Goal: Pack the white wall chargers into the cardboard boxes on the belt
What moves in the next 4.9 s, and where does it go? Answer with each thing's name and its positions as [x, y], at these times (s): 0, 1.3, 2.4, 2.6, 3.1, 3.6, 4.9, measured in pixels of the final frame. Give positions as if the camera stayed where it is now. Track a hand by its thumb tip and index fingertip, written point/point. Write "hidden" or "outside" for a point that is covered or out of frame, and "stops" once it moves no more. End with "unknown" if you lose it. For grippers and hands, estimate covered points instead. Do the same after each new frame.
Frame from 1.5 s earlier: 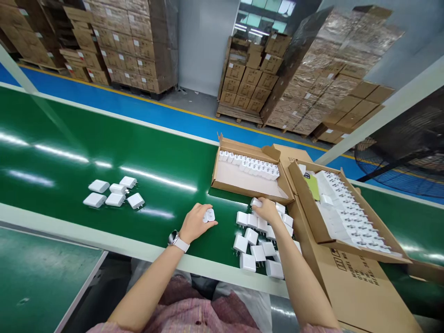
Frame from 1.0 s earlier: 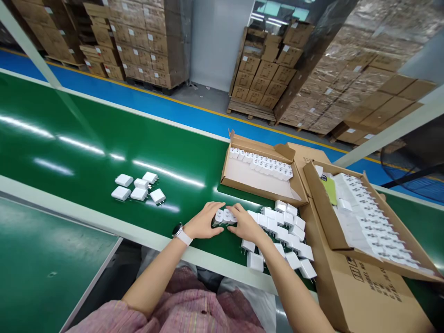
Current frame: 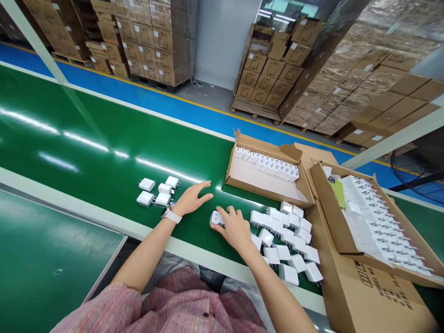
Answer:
white wall charger: [216, 218] [245, 158] hidden hidden hidden hidden hidden
white wall charger: [221, 220] [249, 159] hidden hidden hidden hidden hidden
white wall charger: [146, 184] [146, 184] [146, 184] [173, 192] [208, 202] [218, 203] hidden
white wall charger: [172, 182] [172, 182] [227, 199] [225, 206] [219, 201] [231, 206] hidden
white wall charger: [165, 189] [165, 189] [215, 193] [217, 200] [214, 200] [225, 202] hidden
white wall charger: [145, 198] [145, 198] [145, 198] [145, 198] [145, 198] [223, 230] [215, 195]
white wall charger: [162, 199] [162, 199] [162, 199] [162, 199] [162, 199] [239, 229] [278, 169]
left hand: [211, 197]/[211, 185] [230, 216]/[232, 215] [211, 201]/[211, 199] [203, 207]/[208, 201] [204, 208]/[209, 202] [219, 235]/[223, 228] [221, 214]/[222, 204]
right hand: [213, 228]/[216, 212] [243, 162]/[248, 156] [225, 205]/[222, 196] [216, 209]/[218, 199] [218, 210]/[215, 200] [238, 234]/[234, 224] [278, 176]/[279, 175]

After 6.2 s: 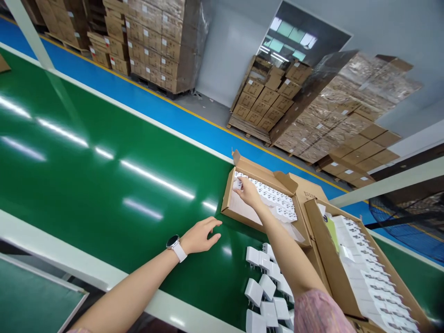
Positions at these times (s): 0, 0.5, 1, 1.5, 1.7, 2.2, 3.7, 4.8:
white wall charger: hidden hidden [221, 251] [218, 245] [217, 243] [219, 246] [261, 202] hidden
white wall charger: hidden hidden [262, 258] [257, 251] [254, 254] [230, 248] hidden hidden
left hand: [219, 236]/[224, 227] [218, 237]/[223, 227] [222, 257]/[231, 241] [220, 261]/[219, 247] [220, 258]/[221, 245] [219, 262]/[224, 245] [224, 247]/[225, 239] [225, 248]/[224, 244]
right hand: [237, 188]/[236, 180] [248, 226]/[243, 216] [233, 250]/[230, 248] [253, 254]/[257, 252] [253, 254]/[257, 247] [225, 255]/[223, 238] [262, 205]/[262, 198] [283, 224]/[283, 218]

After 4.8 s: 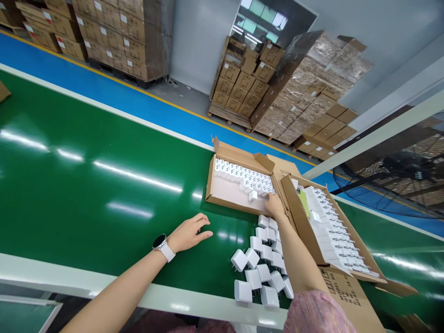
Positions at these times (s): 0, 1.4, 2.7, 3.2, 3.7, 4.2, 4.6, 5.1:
white wall charger: hidden hidden [219, 247] [210, 237] [212, 241] [220, 244] [211, 236] [219, 239]
white wall charger: hidden hidden [250, 256] [238, 250] [231, 242] [229, 246] [219, 236] [228, 242]
white wall charger: hidden hidden hidden [254, 240] [254, 240] [253, 240] [242, 247] [259, 264]
left hand: [211, 234]/[212, 230] [213, 235]/[212, 234] [214, 260]/[221, 237] [205, 246]/[215, 237] [208, 250]/[216, 242] [226, 258]/[229, 242] [216, 249]/[219, 235] [221, 254]/[227, 230]
right hand: [265, 203]/[265, 198] [240, 186]/[243, 182] [223, 256]/[222, 236] [233, 251]/[233, 240] [225, 246]/[226, 234] [245, 243]/[252, 243] [235, 248]/[231, 234] [251, 230]/[255, 228]

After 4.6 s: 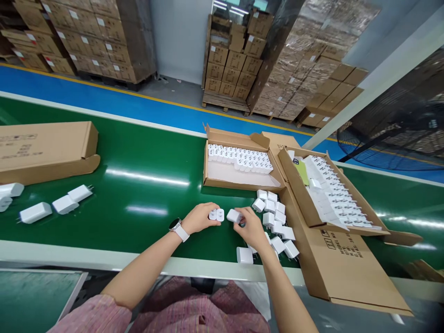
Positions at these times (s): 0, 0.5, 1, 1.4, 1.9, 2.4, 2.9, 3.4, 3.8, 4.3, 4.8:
white wall charger: [213, 216] [221, 217] [232, 219] [237, 220] [235, 163] [238, 164] hidden hidden hidden hidden hidden
white wall charger: [220, 215] [229, 219] [240, 220] [243, 221] [240, 163] [243, 164] hidden hidden hidden hidden hidden
white wall charger: [234, 216] [243, 223] [243, 223] hidden hidden hidden hidden hidden hidden hidden hidden
white wall charger: [258, 205] [256, 202] [257, 222] hidden hidden hidden hidden hidden hidden hidden hidden
white wall charger: [65, 204] [65, 204] [65, 204] [65, 204] [65, 204] [65, 204] [65, 204] [65, 204] [65, 204] [65, 204] [133, 220]
left hand: [219, 226]/[221, 214] [224, 230]/[227, 208] [224, 228]/[226, 210] [225, 225]/[227, 210] [225, 218]/[225, 206] [227, 221]/[227, 209] [228, 221]/[228, 212] [224, 218]/[226, 209] [226, 219]/[228, 211] [226, 221]/[228, 213] [207, 212]/[205, 203]
right hand: [237, 223]/[232, 212] [252, 207]/[256, 204] [261, 224]/[251, 216] [238, 229]/[237, 216] [233, 170]/[237, 162] [241, 172]/[240, 160] [256, 172]/[256, 165] [230, 170]/[219, 162] [227, 173]/[218, 166] [236, 170]/[226, 165] [271, 225]/[258, 216]

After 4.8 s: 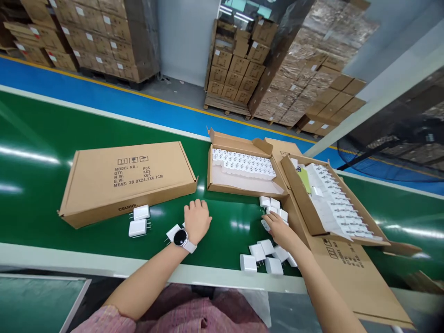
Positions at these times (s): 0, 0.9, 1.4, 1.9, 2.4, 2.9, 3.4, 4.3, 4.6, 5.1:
white wall charger: [266, 224] [229, 231] [236, 231] [236, 230] [236, 226] [253, 196] [265, 180] hidden hidden hidden
white wall charger: hidden hidden [229, 231] [229, 228] [233, 225] [250, 193] [260, 180] hidden hidden hidden
white wall charger: [161, 224] [220, 243] [236, 240] [225, 238] hidden hidden hidden hidden hidden hidden
white wall charger: hidden hidden hidden [256, 229] [256, 217] [256, 206] [258, 194] [261, 179] [233, 169] [221, 162]
left hand: [210, 217]/[208, 208] [207, 231]/[212, 222] [216, 240]/[218, 219] [212, 233]/[215, 218] [215, 212]/[217, 199] [208, 202]/[210, 197] [209, 202]/[212, 198] [209, 203]/[213, 200] [210, 204]/[214, 200] [213, 206]/[216, 203]
right hand: [273, 233]/[260, 223] [223, 235]/[220, 224] [230, 236]/[229, 226] [252, 236]/[251, 222] [232, 236]/[234, 217] [249, 198]/[251, 189] [262, 186]/[263, 177] [259, 183]/[260, 178] [229, 177]/[232, 171] [218, 168]/[218, 162]

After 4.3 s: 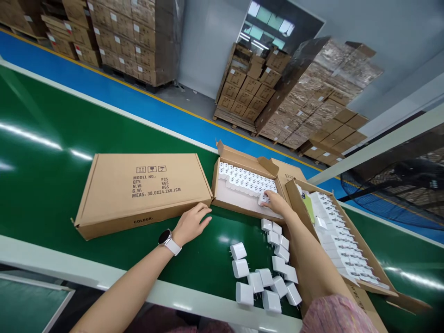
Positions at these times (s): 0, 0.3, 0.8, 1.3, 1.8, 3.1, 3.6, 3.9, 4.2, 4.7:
closed flat cardboard box: [144, 191] [144, 191] [144, 191] [138, 194] [131, 197] hidden hidden hidden hidden hidden
white wall charger: [263, 199] [237, 184] [225, 175] hidden hidden hidden hidden hidden hidden hidden
white wall charger: hidden hidden hidden hidden hidden [248, 270] [248, 270] [248, 270] [248, 270] [227, 254]
left hand: [210, 218]/[213, 214] [210, 219]/[214, 215] [213, 221]/[216, 218] [156, 189]/[153, 182] [156, 196]/[153, 190] [183, 230]/[180, 229] [193, 232]/[188, 228] [204, 246]/[202, 236] [233, 278]/[243, 265] [221, 259]/[231, 254]
right hand: [261, 203]/[262, 197] [232, 192]/[235, 186] [221, 181]/[222, 175] unknown

